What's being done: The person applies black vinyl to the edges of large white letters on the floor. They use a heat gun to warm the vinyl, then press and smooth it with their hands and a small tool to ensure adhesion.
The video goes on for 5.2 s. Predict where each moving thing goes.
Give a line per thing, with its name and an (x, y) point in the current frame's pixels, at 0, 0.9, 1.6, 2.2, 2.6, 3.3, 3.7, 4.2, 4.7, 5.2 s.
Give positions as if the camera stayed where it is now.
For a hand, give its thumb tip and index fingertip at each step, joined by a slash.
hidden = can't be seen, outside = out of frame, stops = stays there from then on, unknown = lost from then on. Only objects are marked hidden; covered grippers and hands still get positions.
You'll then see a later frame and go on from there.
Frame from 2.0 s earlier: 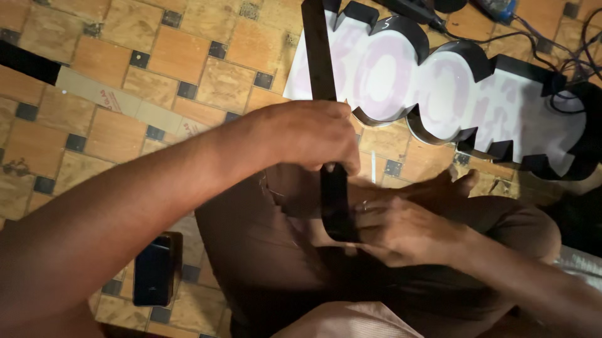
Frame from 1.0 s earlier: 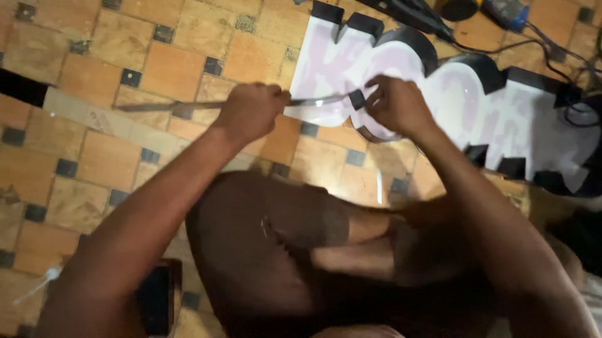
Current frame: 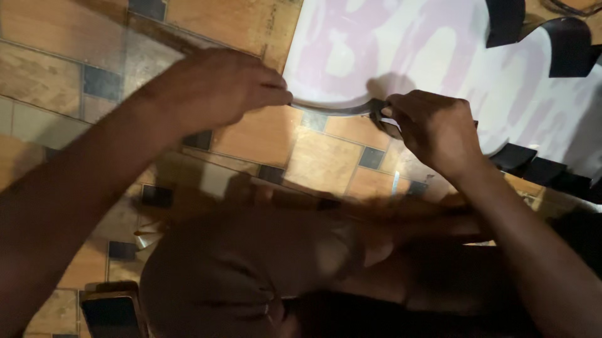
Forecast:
black plastic strip: (240, 73) (299, 102) (299, 97) (233, 73) (291, 92) (299, 100) (303, 98) (98, 131) (220, 57) (250, 115)
left hand: (246, 95)/(286, 95) (254, 94)/(290, 92) (254, 90)/(286, 91) (246, 83)/(281, 67) (241, 73)/(280, 77) (263, 101)/(286, 92) (269, 104)/(292, 93) (249, 58)/(254, 50) outside/(130, 8) outside/(232, 24)
right hand: (389, 112)/(389, 105) (386, 110)/(395, 103) (387, 109)/(392, 101) (412, 90)/(413, 74) (382, 106)/(383, 84) (396, 95)/(395, 89) (398, 96)/(397, 88) (481, 62)/(483, 45) (344, 157)/(343, 146) (355, 148)/(331, 144)

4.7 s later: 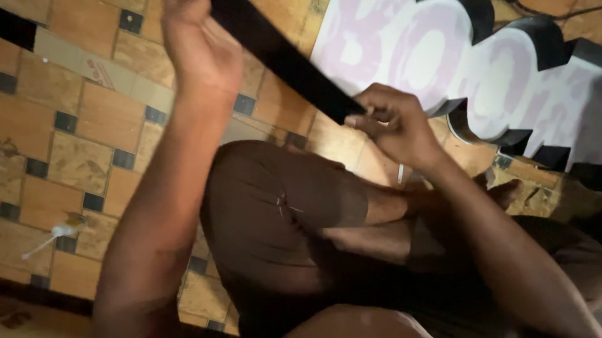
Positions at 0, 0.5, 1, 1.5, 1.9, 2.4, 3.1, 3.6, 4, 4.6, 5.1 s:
black plastic strip: (263, 42) (281, 93) (304, 66) (290, 47) (268, 76) (306, 87) (304, 82) (302, 85) (302, 89) (304, 89) (297, 81)
left hand: (216, 4)/(214, 15) (257, 9)/(274, 31) (262, 30)/(278, 42) (284, 70)/(274, 40) (288, 84)/(295, 80) (274, 84)/(295, 83) (276, 78)/(293, 77) (276, 79)/(291, 81) (277, 81)/(286, 85) (281, 77)/(288, 81) (275, 73)/(290, 74)
right hand: (348, 119)/(347, 112) (361, 124)/(341, 117) (397, 101)/(383, 86) (364, 109)/(365, 104) (380, 102)/(378, 98) (417, 106)/(413, 95) (416, 112)/(412, 105) (416, 122)/(407, 108) (423, 90)/(400, 83) (415, 82)/(392, 82) (427, 93)/(400, 85)

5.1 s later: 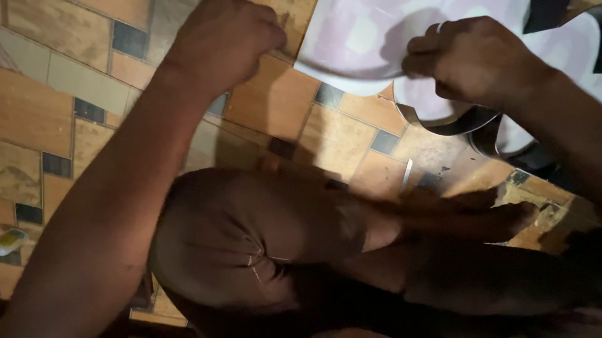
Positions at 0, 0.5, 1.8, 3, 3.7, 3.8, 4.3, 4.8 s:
black plastic strip: (282, 56) (296, 63) (363, 29) (270, 61) (294, 75) (295, 73) (300, 92) (294, 113)
left hand: (252, 45)/(274, 46) (278, 51)/(292, 53) outside (258, 80)/(284, 72) (268, 68)/(284, 66) (267, 65)/(287, 63) (272, 96)/(309, 56) outside
right hand: (447, 81)/(415, 68) (428, 89)/(404, 83) (575, 71)/outside (405, 110)/(404, 87) (401, 107)/(396, 86) (403, 107)/(400, 85) (412, 97)/(413, 73) (433, 86)/(437, 69)

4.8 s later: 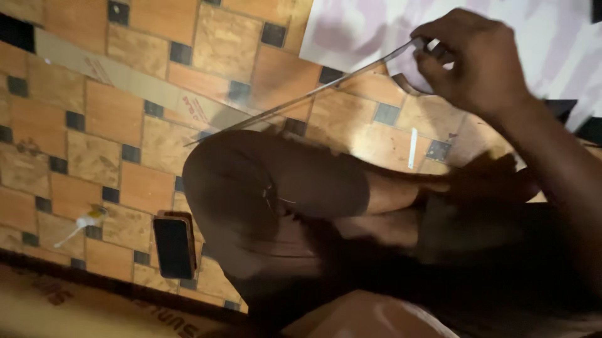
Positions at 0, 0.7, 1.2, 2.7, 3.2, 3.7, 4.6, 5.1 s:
black plastic strip: (306, 96) (292, 117) (265, 97) (290, 53) (290, 55) (265, 66) (263, 67) (260, 68)
yellow and blue heat gun: hidden hidden hidden hidden outside (502, 108) (479, 120) (480, 119)
left hand: outside/(433, 315) outside/(444, 332) (342, 71)/(342, 49) (316, 40)/(306, 21) (350, 25)/(334, 23) (347, 47)/(336, 30) (351, 58)/(340, 33) (346, 63)/(335, 35)
right hand: (421, 55)/(422, 39) (406, 91)/(404, 70) (440, 73)/(449, 35) unknown

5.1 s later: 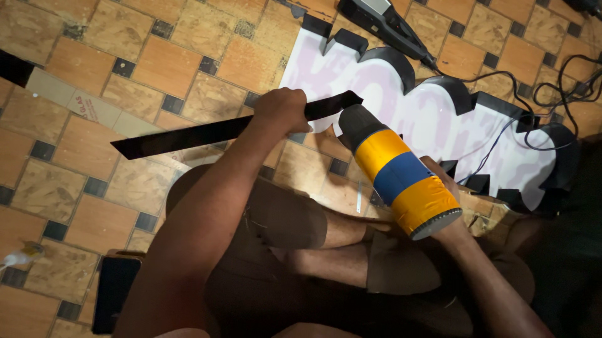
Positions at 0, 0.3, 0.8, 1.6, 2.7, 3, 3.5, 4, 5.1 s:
yellow and blue heat gun: (400, 176) (399, 175) (401, 174) (398, 175) (401, 173) (398, 173) (398, 173) (402, 172) (386, 162)
right hand: (390, 192)/(398, 168) (394, 193)/(402, 169) (391, 197)/(400, 171) (389, 199)/(399, 170) (390, 198)/(402, 170) (392, 198)/(403, 170) (402, 187)/(406, 166) (407, 186)/(407, 171) (390, 184)/(399, 167)

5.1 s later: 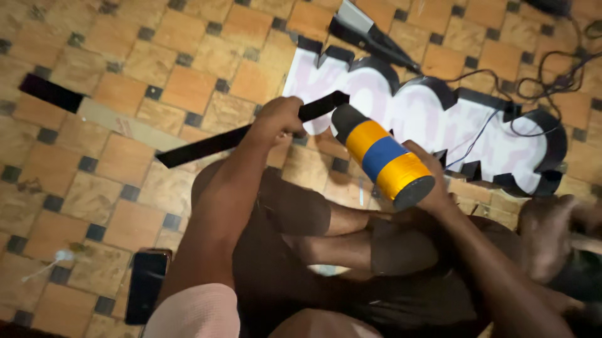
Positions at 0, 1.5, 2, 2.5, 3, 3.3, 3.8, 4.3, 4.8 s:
black plastic strip: (246, 134) (270, 132) (273, 136) (273, 140) (275, 139) (278, 145) (278, 147) (276, 142) (264, 116)
yellow and blue heat gun: (382, 157) (375, 156) (379, 154) (379, 154) (378, 156) (377, 157) (402, 142) (389, 109) (437, 107)
left hand: (302, 136)/(296, 121) (297, 122)/(299, 105) (298, 126)/(297, 109) (296, 129)/(298, 114) (297, 126)/(297, 115) (295, 130)/(293, 121) (287, 160)/(280, 140) (284, 131)/(290, 120) (291, 106)/(287, 98)
right hand: (388, 176)/(394, 161) (386, 174)/(389, 154) (391, 172)/(393, 155) (389, 173)/(394, 154) (388, 176)/(392, 155) (389, 176)/(392, 157) (402, 172)/(410, 148) (385, 142)/(386, 117) (422, 141)/(432, 114)

